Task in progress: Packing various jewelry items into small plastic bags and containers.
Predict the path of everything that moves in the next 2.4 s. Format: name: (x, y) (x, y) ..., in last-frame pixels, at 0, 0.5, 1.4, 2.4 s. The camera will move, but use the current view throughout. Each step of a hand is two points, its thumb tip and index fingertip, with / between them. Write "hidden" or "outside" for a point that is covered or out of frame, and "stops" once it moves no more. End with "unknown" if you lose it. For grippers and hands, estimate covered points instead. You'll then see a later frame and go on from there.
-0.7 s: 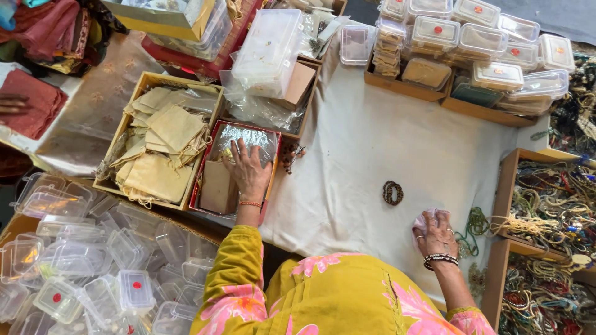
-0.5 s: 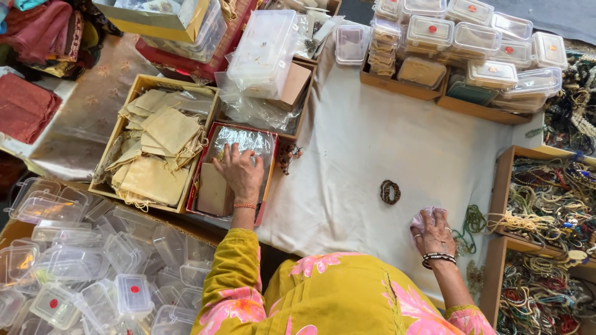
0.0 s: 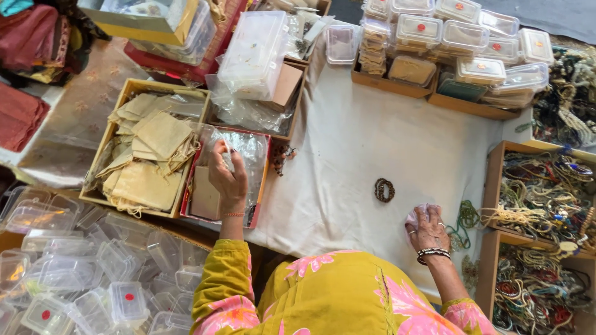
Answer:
small clear plastic bag: (216, 147) (375, 183) (395, 216) (403, 209)
left hand: (233, 152)/(228, 146) (342, 173)/(347, 175) (379, 200)/(382, 201) (389, 199)/(387, 196)
right hand: (409, 228)/(417, 209) (409, 203)/(413, 191) (403, 206)/(414, 192) (415, 195)/(409, 197)

